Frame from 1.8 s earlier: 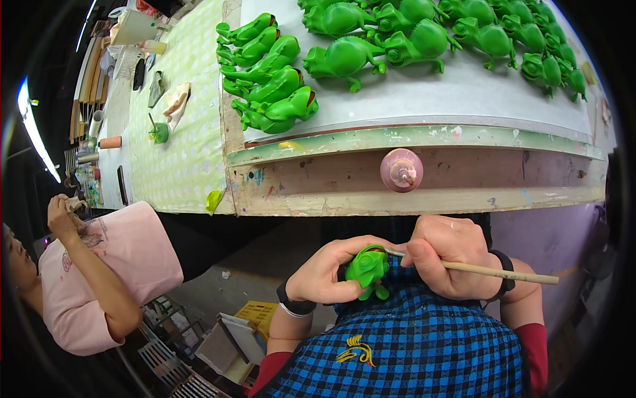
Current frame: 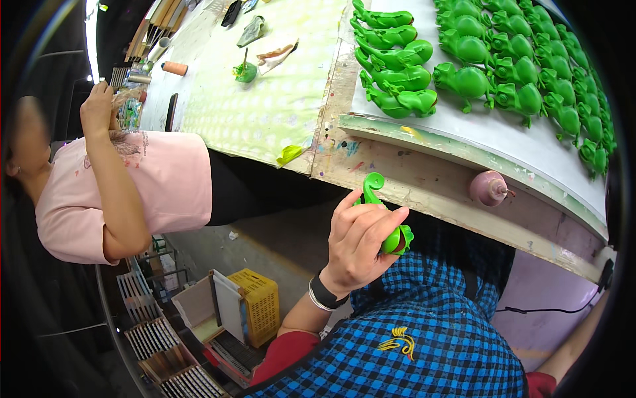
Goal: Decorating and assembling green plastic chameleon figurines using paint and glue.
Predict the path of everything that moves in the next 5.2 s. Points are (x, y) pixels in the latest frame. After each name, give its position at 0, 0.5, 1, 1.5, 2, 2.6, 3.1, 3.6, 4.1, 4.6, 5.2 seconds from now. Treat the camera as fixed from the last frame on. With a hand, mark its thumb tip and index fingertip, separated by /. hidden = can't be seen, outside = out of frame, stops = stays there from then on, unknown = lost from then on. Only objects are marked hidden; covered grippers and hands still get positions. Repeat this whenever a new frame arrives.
green chameleon figurine: (386, 224) (376, 220) (372, 214) (363, 218) (359, 217) (348, 212) (333, 214) (328, 216) (342, 208) (368, 201) (265, 108)
left hand: (404, 234)/(404, 209) (391, 231)/(388, 198) (387, 220)/(380, 187) (388, 219)/(365, 194) (383, 221)/(361, 193) (376, 216)/(344, 198) (358, 207)/(329, 198) (352, 208)/(327, 205) (359, 204)/(334, 173) (382, 208)/(370, 180) (281, 123)/(262, 93)

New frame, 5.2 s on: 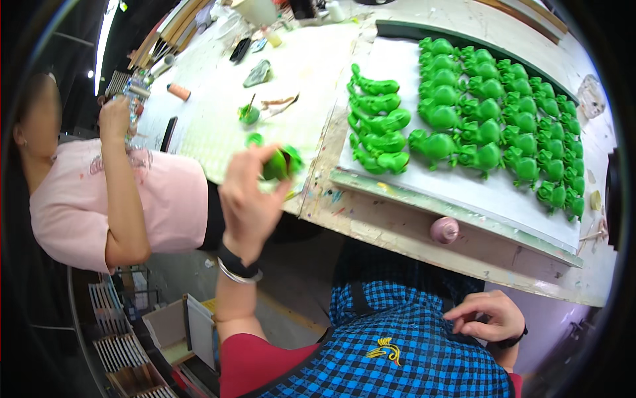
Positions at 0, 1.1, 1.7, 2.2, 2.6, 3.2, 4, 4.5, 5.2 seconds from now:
green chameleon figurine: (277, 161) (382, 71) stops
left hand: (284, 171)/(275, 147) (378, 83)/(389, 65) (379, 82)/(389, 69) (378, 77)/(392, 58) (365, 61)/(374, 37) (397, 43)/(399, 28) (311, 340)/(313, 349) (227, 341)/(228, 354) (367, 63)/(350, 54)
right hand: (463, 330)/(454, 316) (521, 295)/(514, 286) (519, 294)/(513, 285) (521, 296)/(515, 287) (524, 299)/(519, 288) (536, 312)/(532, 300) (505, 312)/(498, 305) (529, 295)/(522, 286) (532, 340)/(527, 333)

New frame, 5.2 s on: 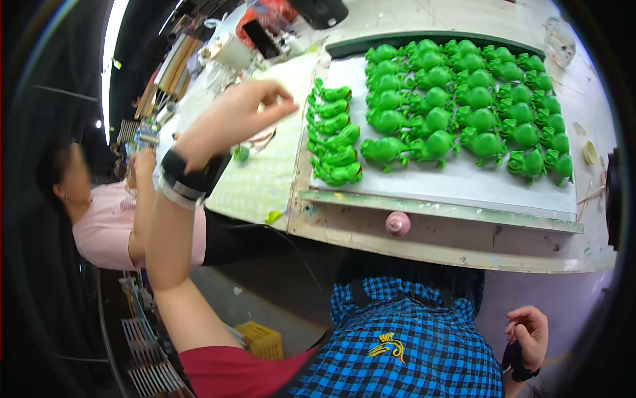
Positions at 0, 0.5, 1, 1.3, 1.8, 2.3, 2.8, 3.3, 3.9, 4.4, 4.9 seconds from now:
green chameleon figurine: (384, 54) (384, 54) (381, 42) outside (339, 248) (349, 240) (341, 242) (340, 232) (353, 243) (361, 248) (361, 248)
pink paint squeeze bottle: (399, 223) (399, 223) (399, 223) (399, 223) (399, 223) (425, 251) (446, 261) (418, 260) (405, 268) (394, 274) (388, 273)
left hand: (292, 109)/(284, 101) (387, 53)/(383, 46) (377, 56)/(366, 42) (275, 24)/(263, 5) (344, 268)/(337, 237) (348, 257)/(354, 216) (329, 251)/(353, 218) (332, 237)/(348, 210) (340, 237)/(362, 227) (351, 235)/(380, 234) (351, 234)/(381, 235)
right hand: (522, 322)/(519, 314) (525, 329)/(520, 321) (525, 321)/(522, 312) (501, 306)/(498, 294) (401, 249)/(415, 219) (423, 270)/(442, 230) (454, 282)/(470, 243) (419, 287)/(439, 238) (390, 302)/(410, 253) (383, 311)/(395, 260) (378, 302)/(390, 261)

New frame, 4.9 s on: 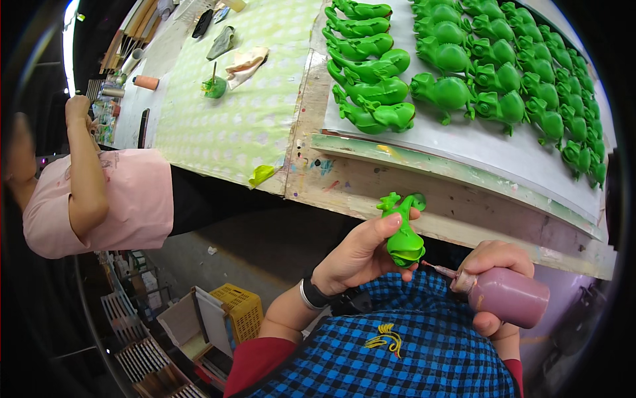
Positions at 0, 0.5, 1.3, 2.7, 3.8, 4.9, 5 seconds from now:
pink paint squeeze bottle: (504, 296) (479, 284) (468, 281) (464, 285) (467, 282) (471, 279) (472, 278)
left hand: (394, 213)/(424, 214) (395, 214)/(423, 215) (394, 214)/(423, 217) (396, 225)/(424, 219) (391, 229)/(423, 220) (397, 225)/(424, 220) (398, 224)/(424, 221)
right hand: (469, 334)/(475, 265) (435, 315)/(445, 257) (424, 305)/(432, 254) (421, 314)/(426, 262) (424, 318)/(428, 265) unknown

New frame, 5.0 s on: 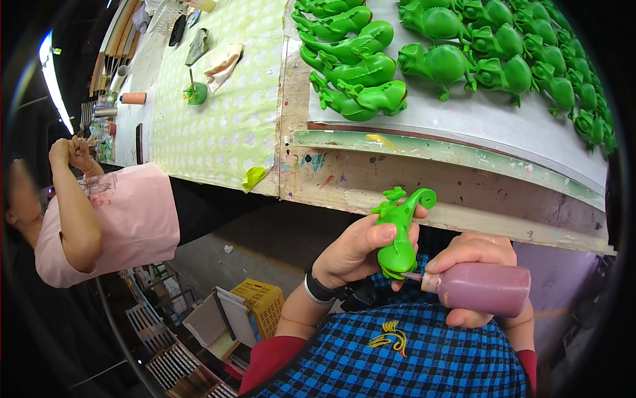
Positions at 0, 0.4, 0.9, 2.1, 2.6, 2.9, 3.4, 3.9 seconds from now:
green chameleon figurine: (396, 237) (395, 236) (395, 237) (395, 240) (394, 240) (394, 240) (391, 229) (380, 218)
pink paint squeeze bottle: (480, 289) (479, 289) (481, 288) (489, 257) (490, 260) (489, 278) (469, 319) (457, 297)
left hand: (397, 222)/(430, 211) (391, 225)/(431, 211) (392, 227)/(431, 213) (392, 225)/(429, 210) (392, 227)/(429, 212) (393, 227)/(429, 212) (391, 238)/(398, 192) (387, 238)/(374, 194)
right hand: (435, 326)/(438, 268) (434, 325)/(437, 266) (436, 326)/(438, 268) (472, 296)/(444, 254) (469, 299)/(445, 256) (448, 319)/(444, 268) (422, 329)/(444, 274) (413, 298)/(442, 244)

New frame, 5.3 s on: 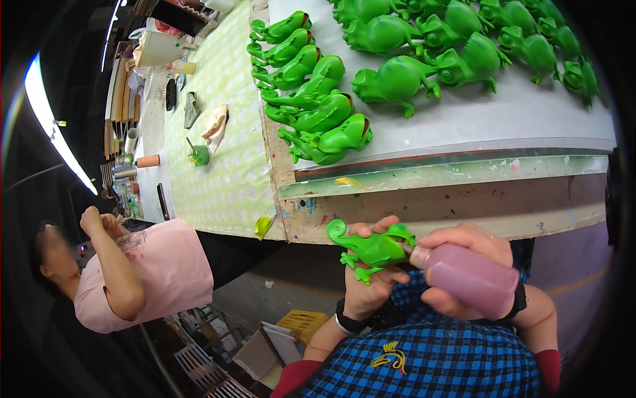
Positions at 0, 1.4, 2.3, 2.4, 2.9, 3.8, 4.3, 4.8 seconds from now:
green chameleon figurine: (377, 249) (427, 309) stops
pink paint squeeze bottle: (468, 278) (506, 302) (489, 325) (488, 326) (490, 329) (490, 326) (488, 331) (486, 332)
left hand: (378, 292)/(369, 230) (413, 336)/(454, 273) (429, 327)/(449, 288) (430, 328)/(450, 289) (431, 326)/(450, 288) (434, 326)/(448, 281) stops
right hand: (416, 301)/(429, 244) (461, 337)/(466, 287) (450, 348)/(451, 308) (449, 349)/(451, 309) (447, 359)/(456, 308) (447, 357)/(455, 304) (445, 361)/(454, 308) (443, 362)/(452, 308)

